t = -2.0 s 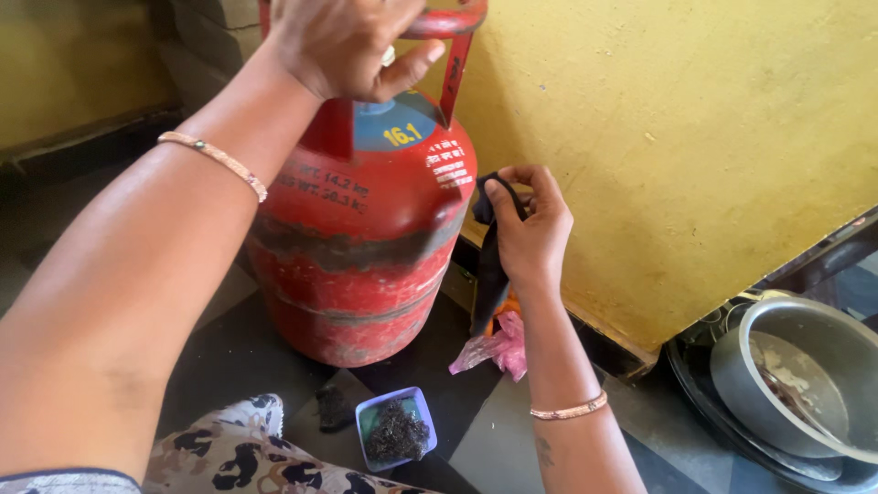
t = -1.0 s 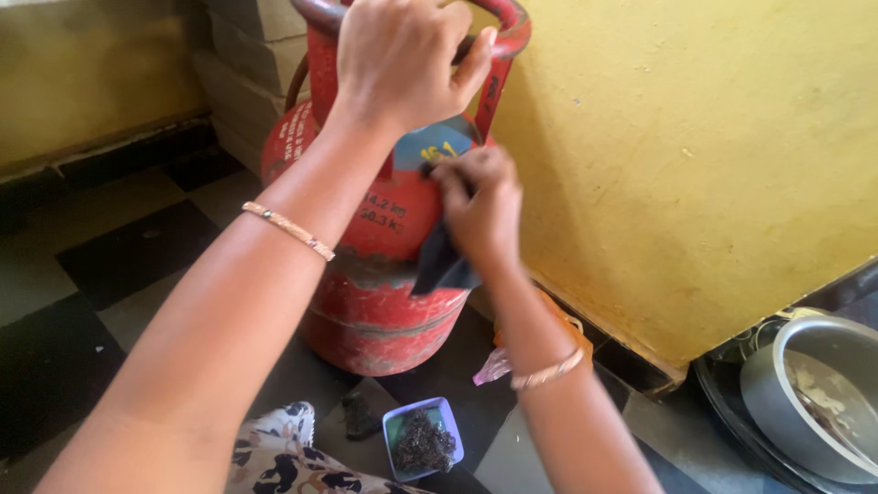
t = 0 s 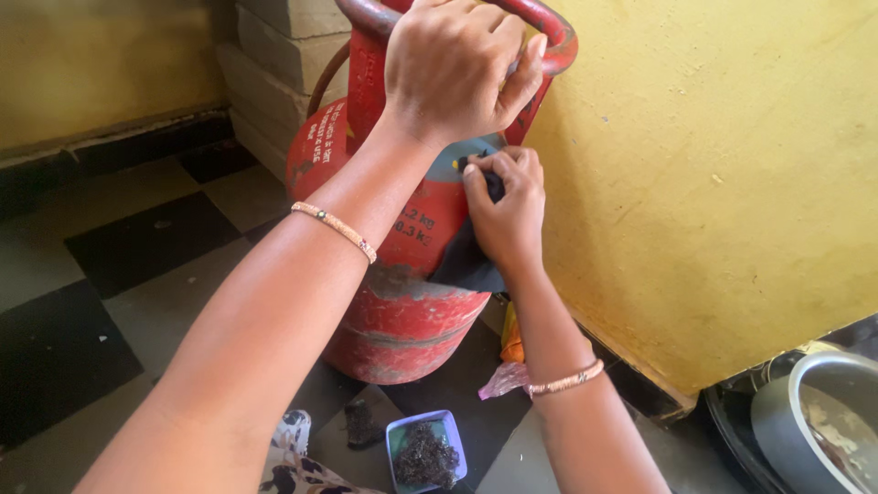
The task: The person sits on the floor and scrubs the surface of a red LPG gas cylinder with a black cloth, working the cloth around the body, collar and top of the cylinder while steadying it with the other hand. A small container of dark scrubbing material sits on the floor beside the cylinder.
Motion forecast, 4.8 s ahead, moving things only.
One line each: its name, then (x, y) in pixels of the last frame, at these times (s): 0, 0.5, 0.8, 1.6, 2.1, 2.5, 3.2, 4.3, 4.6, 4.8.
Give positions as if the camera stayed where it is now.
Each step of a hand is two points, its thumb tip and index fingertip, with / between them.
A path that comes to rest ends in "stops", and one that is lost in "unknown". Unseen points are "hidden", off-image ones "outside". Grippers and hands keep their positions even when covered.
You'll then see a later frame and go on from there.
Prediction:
black cloth: (464, 254) (428, 279) (454, 260) (570, 297) (548, 245) (530, 203) (517, 194) (511, 189) (487, 173) (516, 260)
left hand: (532, 39)/(504, 54) (540, 34)/(500, 56) (537, 31)/(499, 55) (531, 33)/(500, 55) (524, 177)/(542, 165) (502, 162)/(499, 154) (497, 230)/(501, 190) (478, 250)/(483, 210) (467, 241)/(475, 202) (480, 238)/(479, 193)
right hand: (468, 170)/(474, 167) (435, 217)/(431, 177) (438, 186)/(419, 167) (571, 229)/(578, 212) (469, 231)/(480, 197) (491, 240)/(494, 210) (541, 210)/(533, 183) (511, 208)/(497, 173) (494, 208)/(486, 177) (538, 207)/(523, 204)

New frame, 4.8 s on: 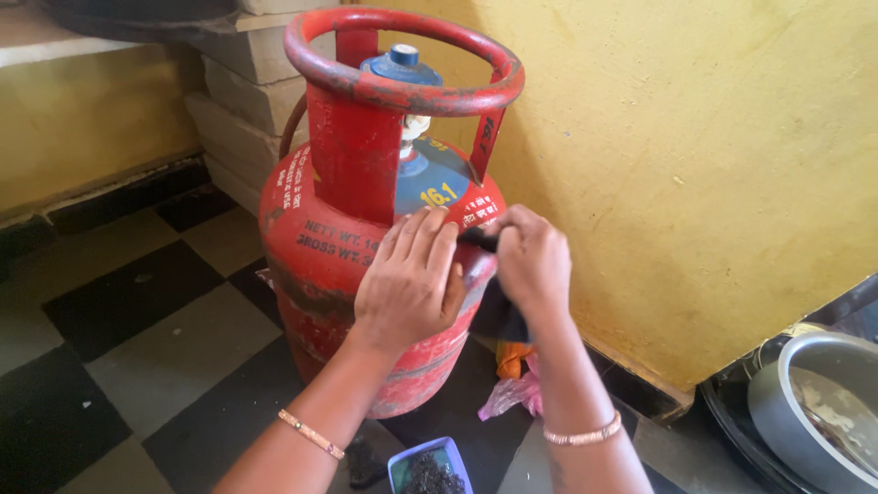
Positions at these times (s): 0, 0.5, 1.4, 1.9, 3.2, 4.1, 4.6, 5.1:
red gas cylinder: (381, 236) (380, 237) (376, 236) (375, 237) (375, 233) (400, 241) stops
black cloth: (494, 281) (514, 230) (513, 245) (495, 277) (411, 206) (440, 210) (427, 175) (437, 196)
left hand: (454, 266)/(448, 222) (460, 266)/(449, 227) (460, 266)/(449, 226) (460, 268)/(449, 227) (432, 298)/(430, 253) (391, 116)/(404, 86) (431, 65)/(422, 95) (433, 64)/(419, 98)
right hand: (509, 227)/(495, 226) (494, 174)/(493, 163) (493, 184)/(493, 183) (484, 200)/(481, 191) (415, 196)/(403, 174) (457, 177)/(457, 168) (437, 125)/(419, 111) (455, 140)/(426, 109)

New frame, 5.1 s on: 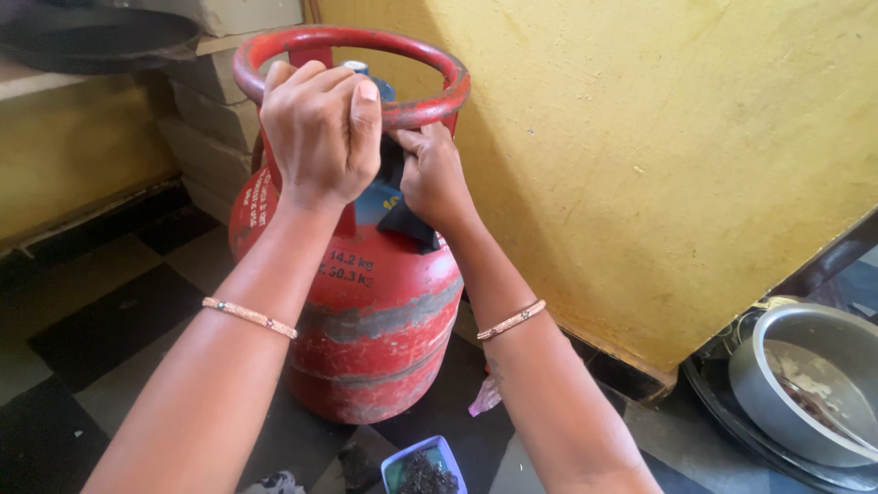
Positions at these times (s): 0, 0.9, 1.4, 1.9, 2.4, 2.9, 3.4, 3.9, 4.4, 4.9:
black cloth: (401, 203) (391, 193) (391, 193) (391, 190) (431, 215) (449, 211) (375, 251) (379, 251) (415, 188) (381, 240)
left hand: (368, 83)/(364, 114) (371, 89)/(367, 113) (370, 90)/(367, 113) (368, 90)/(368, 110) (362, 88)/(372, 110) (356, 88)/(369, 111) (338, 47)/(358, 99) (353, 66)/(359, 108) (356, 83)/(356, 109) (357, 86)/(348, 116)
right hand: (413, 149)/(382, 121) (406, 144)/(385, 119) (371, 138)/(357, 110) (411, 158)/(384, 122) (450, 202)/(429, 174) (488, 167)/(484, 178) (373, 175)/(362, 147) (367, 175)/(363, 144) (354, 169)/(355, 167) (373, 168)/(356, 139)

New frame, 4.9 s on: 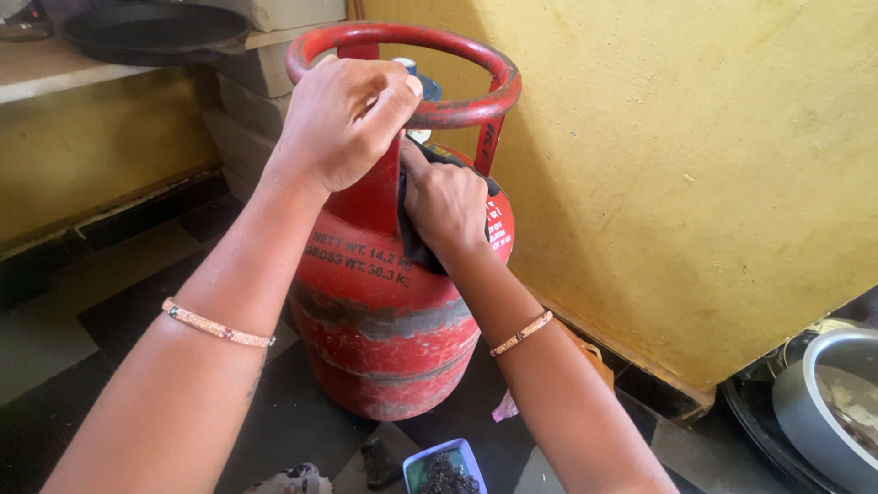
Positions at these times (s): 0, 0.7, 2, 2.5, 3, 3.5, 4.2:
red gas cylinder: (395, 247) (396, 248) (409, 257) (431, 281) (426, 283) (405, 271) (401, 269)
black cloth: (418, 240) (419, 237) (433, 272) (414, 295) (465, 288) (449, 237) hidden
left hand: (413, 85)/(399, 115) (407, 80)/(410, 103) (523, 122)/(507, 131) (533, 123)/(488, 142) (398, 254)/(397, 215) (389, 180)/(309, 136) (372, 181)/(309, 138)
right hand: (415, 167)/(399, 137) (439, 162)/(434, 144) (431, 262)/(447, 230) (415, 304)/(412, 274) (481, 268)/(486, 246) (436, 240)/(460, 196) (380, 207)/(382, 139)

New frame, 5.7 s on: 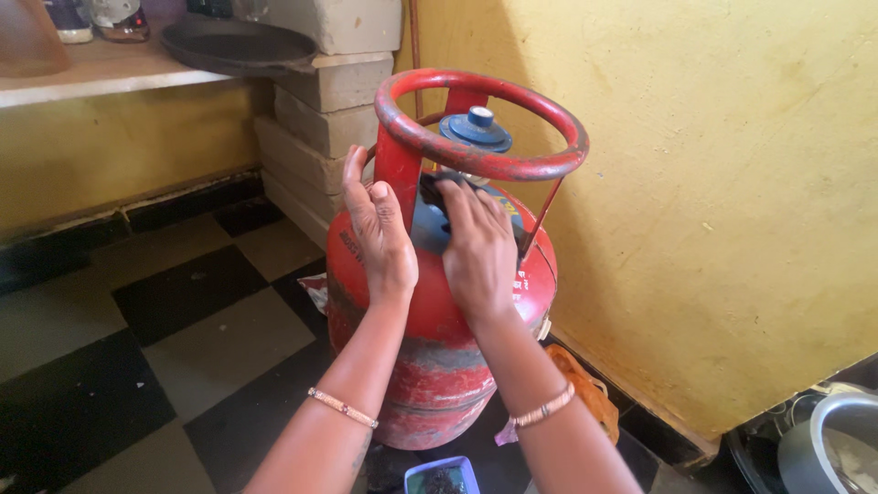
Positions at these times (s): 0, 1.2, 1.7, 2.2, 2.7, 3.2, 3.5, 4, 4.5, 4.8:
black cloth: (435, 189) (479, 210) (472, 233) (479, 246) (487, 312) (502, 275) (489, 229) (503, 253) (530, 309) (520, 288)
left hand: (380, 187)/(362, 149) (392, 184)/(380, 148) (390, 183)/(380, 149) (365, 189)/(381, 154) (348, 190)/(377, 155) (332, 195)/(378, 160) (329, 196)/(372, 158) (326, 199)/(362, 157) (342, 196)/(366, 164) (354, 193)/(376, 170)
right hand: (464, 224)/(453, 182) (502, 140)/(470, 144) (500, 173)/(500, 165) (510, 219)/(493, 207) (511, 245)/(513, 236) (434, 260)/(420, 231) (401, 207)/(399, 157) (424, 240)/(431, 214) (471, 343)/(479, 304) (520, 303)/(533, 267)

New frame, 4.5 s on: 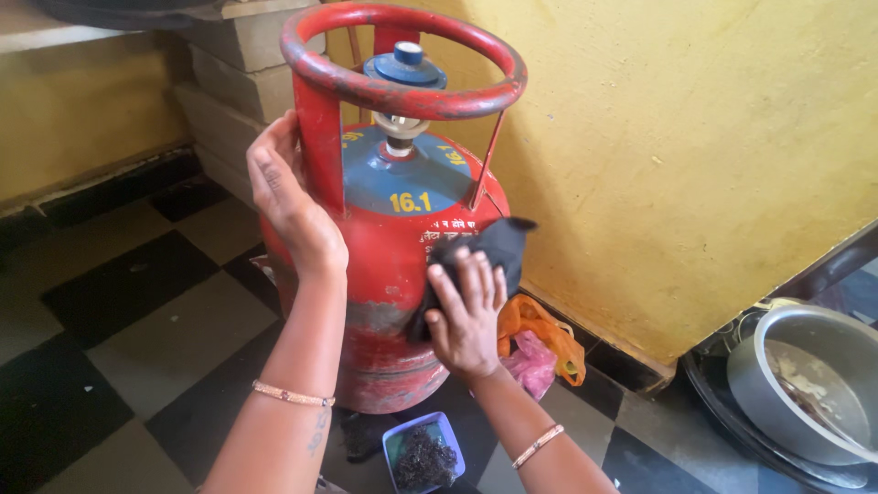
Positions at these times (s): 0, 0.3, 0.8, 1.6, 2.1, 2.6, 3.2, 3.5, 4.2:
black cloth: (483, 261) (471, 240) (481, 190) (491, 316) (572, 251) (545, 261) (526, 272) (506, 283) (505, 282)
left hand: (257, 156)/(286, 118) (270, 151)/(297, 124) (292, 142)/(300, 118) (362, 211)/(323, 175) (480, 224)/(467, 203) (480, 195)/(470, 178) (463, 206)/(462, 205) (451, 207)/(456, 203) (465, 199)/(472, 187)
right hand: (426, 302)/(431, 261) (473, 255)/(484, 217) (498, 177)/(488, 161) (509, 277)/(505, 259) (598, 222)/(571, 204) (576, 224)/(562, 197) (544, 242)/(548, 209) (517, 248)/(522, 218) (512, 248)/(517, 221)

